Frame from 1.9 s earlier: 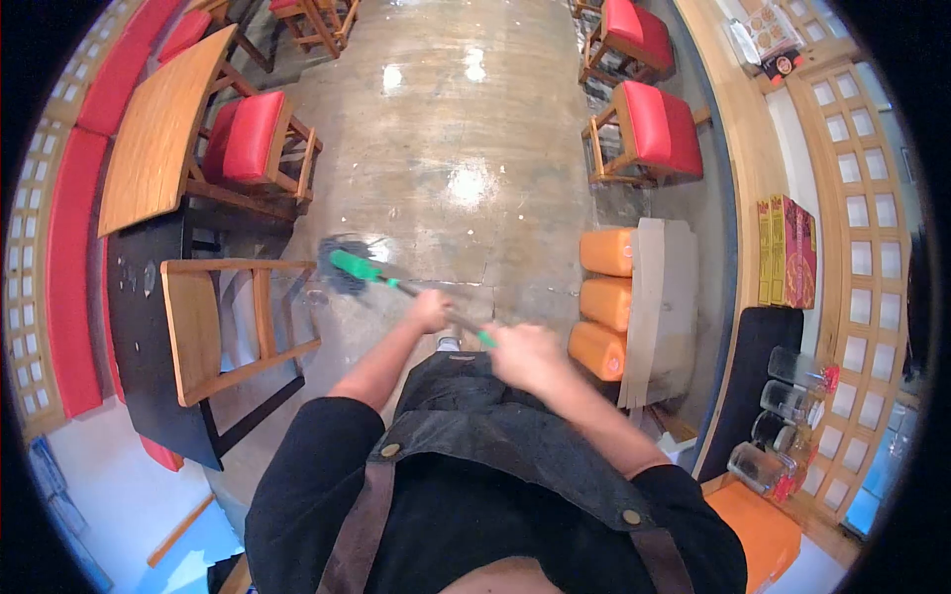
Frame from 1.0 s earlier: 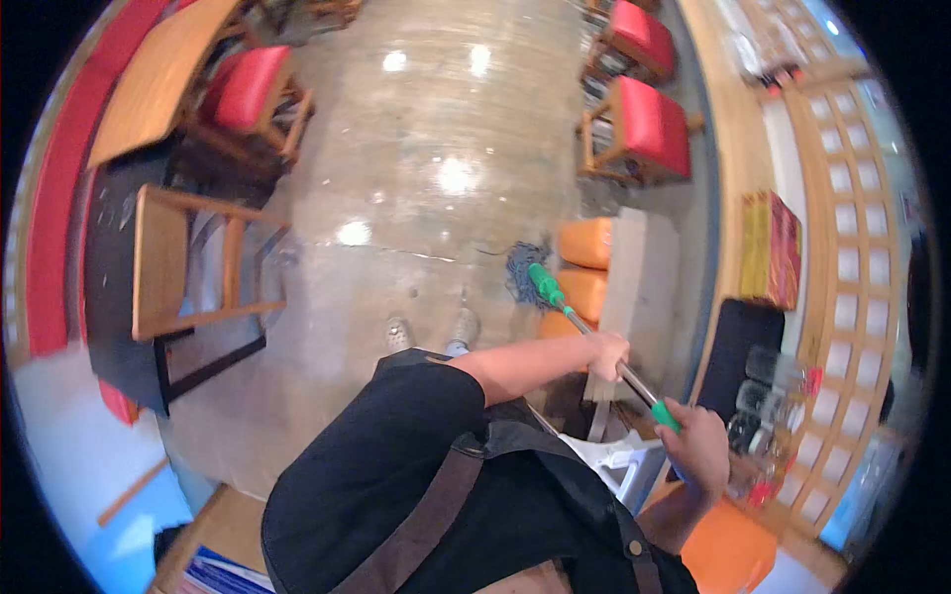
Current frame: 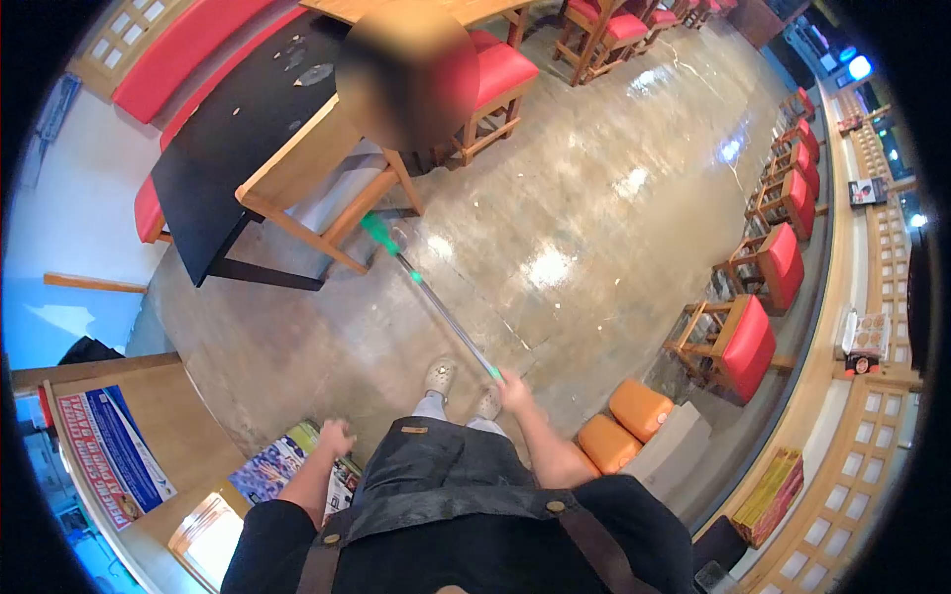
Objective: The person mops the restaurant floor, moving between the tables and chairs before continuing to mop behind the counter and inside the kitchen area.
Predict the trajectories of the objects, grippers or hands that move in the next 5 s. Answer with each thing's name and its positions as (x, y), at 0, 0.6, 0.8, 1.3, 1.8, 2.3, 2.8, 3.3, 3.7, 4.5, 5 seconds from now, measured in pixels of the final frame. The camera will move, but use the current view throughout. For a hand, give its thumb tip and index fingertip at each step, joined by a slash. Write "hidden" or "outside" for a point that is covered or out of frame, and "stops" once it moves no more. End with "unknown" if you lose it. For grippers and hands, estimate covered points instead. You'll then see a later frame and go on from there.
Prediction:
string mop with green and metal handle: (423, 288) (407, 250) (408, 275) (617, 487) (553, 482) (394, 348) (532, 548) (361, 447) (371, 469) (332, 337) (363, 459)
left hand: (356, 436)/(346, 424) (384, 422)/(378, 413) (405, 418)/(398, 402) (620, 530)/(627, 521) (574, 514)/(562, 508) (416, 366)/(411, 358) (531, 577)/(530, 568) (389, 480)/(394, 475) (403, 510)/(407, 505) (355, 383)/(361, 379) (387, 523)/(391, 519)
right hand: (497, 376)/(500, 365) (452, 310)/(457, 306) (468, 346)/(471, 343) (674, 591)/(682, 583) outside/(598, 588) (425, 455)/(428, 446) outside (374, 576)/(382, 562) outside/(407, 593) (315, 464)/(329, 453) outside

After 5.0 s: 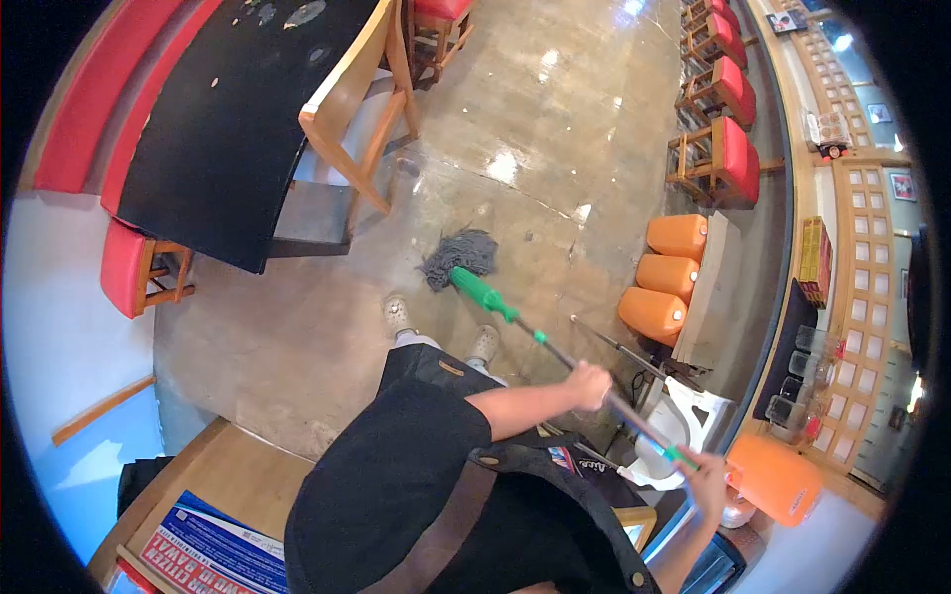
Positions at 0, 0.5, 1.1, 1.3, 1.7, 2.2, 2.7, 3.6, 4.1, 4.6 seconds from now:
string mop with green and metal handle: (547, 345) (384, 242) (543, 354) (600, 419) (618, 360) (516, 434) (609, 419) (595, 444) (461, 444) (412, 459)
left hand: (594, 397)/(592, 393) (430, 270)/(432, 264) (545, 390)/(544, 380) (582, 455)/(584, 450) (563, 383)/(566, 381) (431, 473)/(429, 475) (567, 415)/(575, 419) (556, 438)/(564, 439) (343, 438)/(336, 447) (341, 445)/(341, 452)
right hand: (675, 464)/(680, 451) (495, 318)/(493, 301) (628, 453)/(626, 440) (650, 524)/(651, 515) (585, 462)/(585, 456) (418, 570)/(412, 557) (550, 433)/(546, 435) (547, 455)/(541, 452) (308, 484)/(318, 475) (297, 487)/(301, 477)

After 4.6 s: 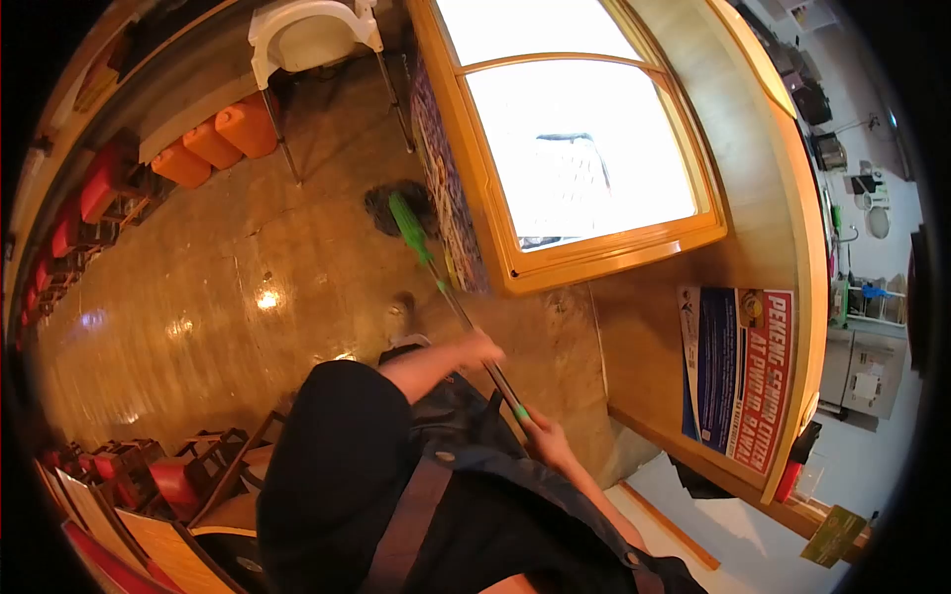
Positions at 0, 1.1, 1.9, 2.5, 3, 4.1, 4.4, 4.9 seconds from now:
string mop with green and metal handle: (447, 294) (411, 325) (660, 380) (497, 398) (703, 393) (701, 411) (687, 442) (584, 471)
left hand: (483, 361)/(492, 357) (454, 354)/(450, 343) (683, 399)/(680, 395) (516, 398)/(512, 391) (718, 393)/(716, 392) (720, 408)/(719, 405) (693, 430)/(692, 427) (603, 458)/(600, 453)
right hand: (522, 412)/(518, 404) (514, 371)/(510, 362) (742, 439)/(741, 427) (599, 421)/(587, 413) (766, 427)/(769, 417) (768, 438)/(771, 432) (742, 474)/(746, 468) (666, 477)/(658, 469)

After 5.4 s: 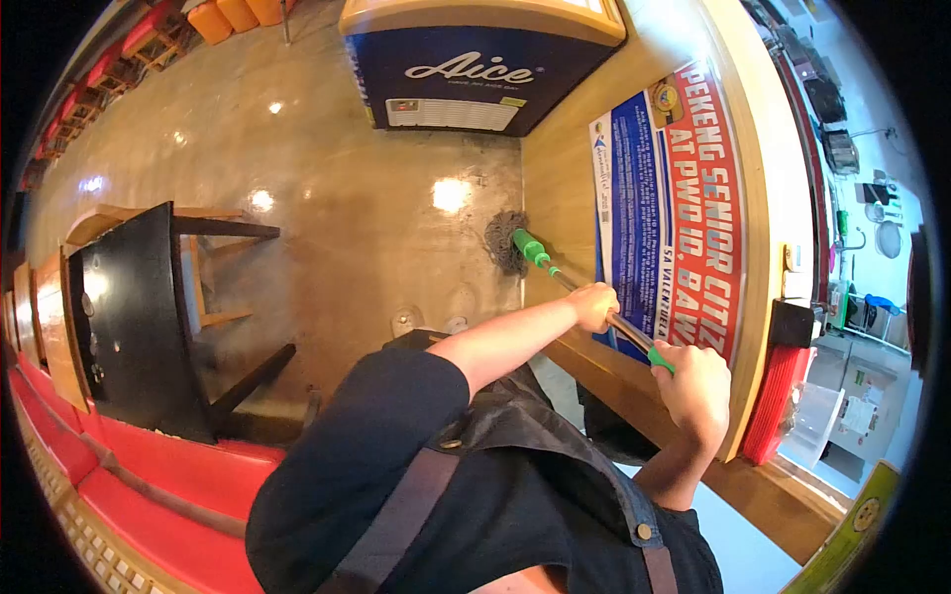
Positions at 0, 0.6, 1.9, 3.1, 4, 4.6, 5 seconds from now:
string mop with green and metal handle: (566, 282) (298, 299) (354, 383) (419, 433) (408, 478) (616, 462) (533, 512)
left hand: (600, 319)/(602, 314) (342, 310)/(343, 301) (405, 392)/(407, 387) (467, 438)/(463, 434) (442, 464)/(440, 458) (658, 451)/(656, 443) (568, 464)/(560, 465)
right hand: (664, 360)/(667, 350) (384, 342)/(378, 329) (459, 434)/(449, 419) (524, 488)/(513, 475) (497, 515)/(485, 505) (708, 498)/(704, 487) (626, 526)/(613, 524)

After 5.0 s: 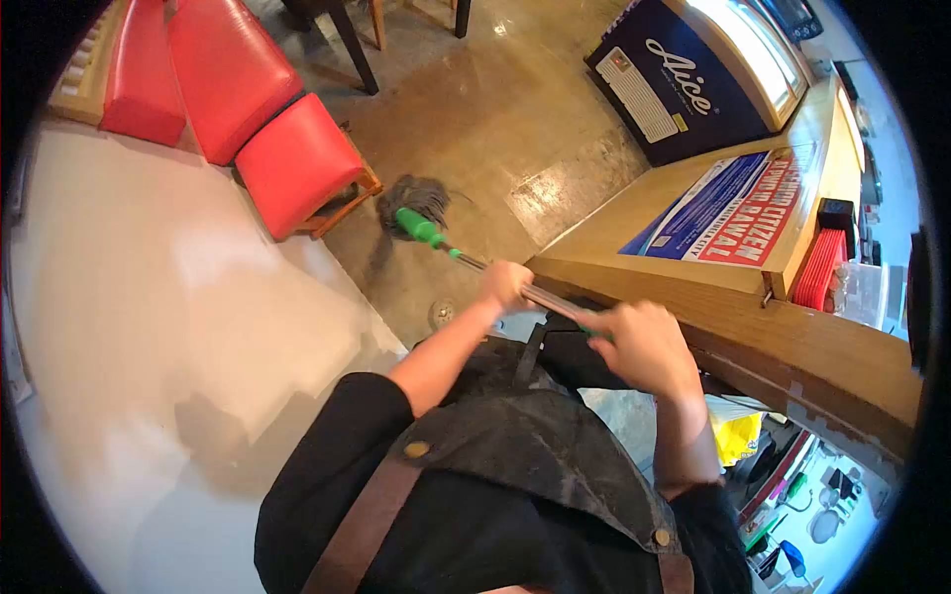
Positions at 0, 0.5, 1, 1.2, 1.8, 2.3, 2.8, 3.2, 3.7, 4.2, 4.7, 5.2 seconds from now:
string mop with green and metal handle: (468, 260) (488, 245) (481, 273) (422, 321) (548, 316) (521, 382) (552, 439) (570, 440) (580, 474) (664, 437) (607, 490) (705, 446)
left hand: (527, 294)/(521, 283) (576, 269)/(563, 255) (560, 285)/(548, 270) (504, 322)/(492, 312) (606, 312)/(597, 300) (584, 357)/(576, 349) (593, 399)/(584, 397) (626, 411)/(619, 407) (610, 444)/(600, 440) (698, 414)/(694, 409) (626, 457)/(621, 457) (727, 428)/(723, 424)
right hand: (600, 340)/(587, 316) (644, 290)/(634, 282) (622, 328)/(610, 299) (553, 362)/(540, 341) (652, 391)/(652, 375) (657, 423)/(646, 406) (652, 481)/(643, 473) (682, 482)/(678, 469) (669, 505)/(662, 497) (742, 476)/(740, 469) (687, 496)/(681, 492) (769, 467)/(767, 460)

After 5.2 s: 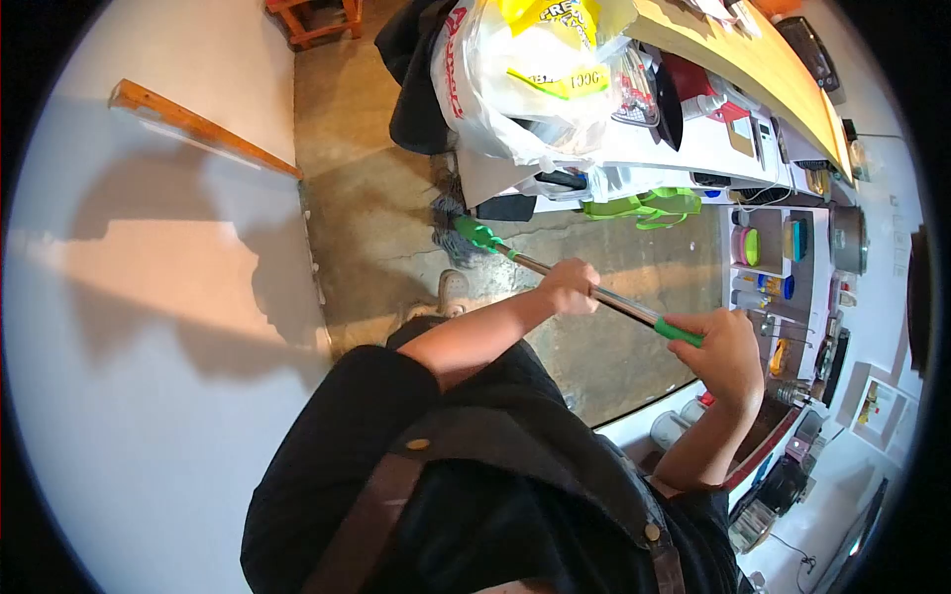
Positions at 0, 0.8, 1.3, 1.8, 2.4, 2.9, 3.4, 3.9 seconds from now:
string mop with green and metal handle: (535, 266) (570, 326) (585, 338) (478, 345) (688, 328) (474, 369) (545, 379) (480, 485)
left hand: (594, 300)/(587, 289) (627, 356)/(621, 348) (619, 352)/(615, 344) (519, 354)/(513, 344) (703, 348)/(700, 342) (511, 365)/(504, 360) (614, 350)/(608, 342) (511, 425)/(504, 426)
right hand: (679, 340)/(673, 321) (701, 401)/(700, 384) (703, 403)/(702, 390) (602, 386)/(593, 370) (763, 384)/(764, 372) (586, 394)/(573, 382) (695, 394)/(688, 376) (547, 485)/(542, 477)

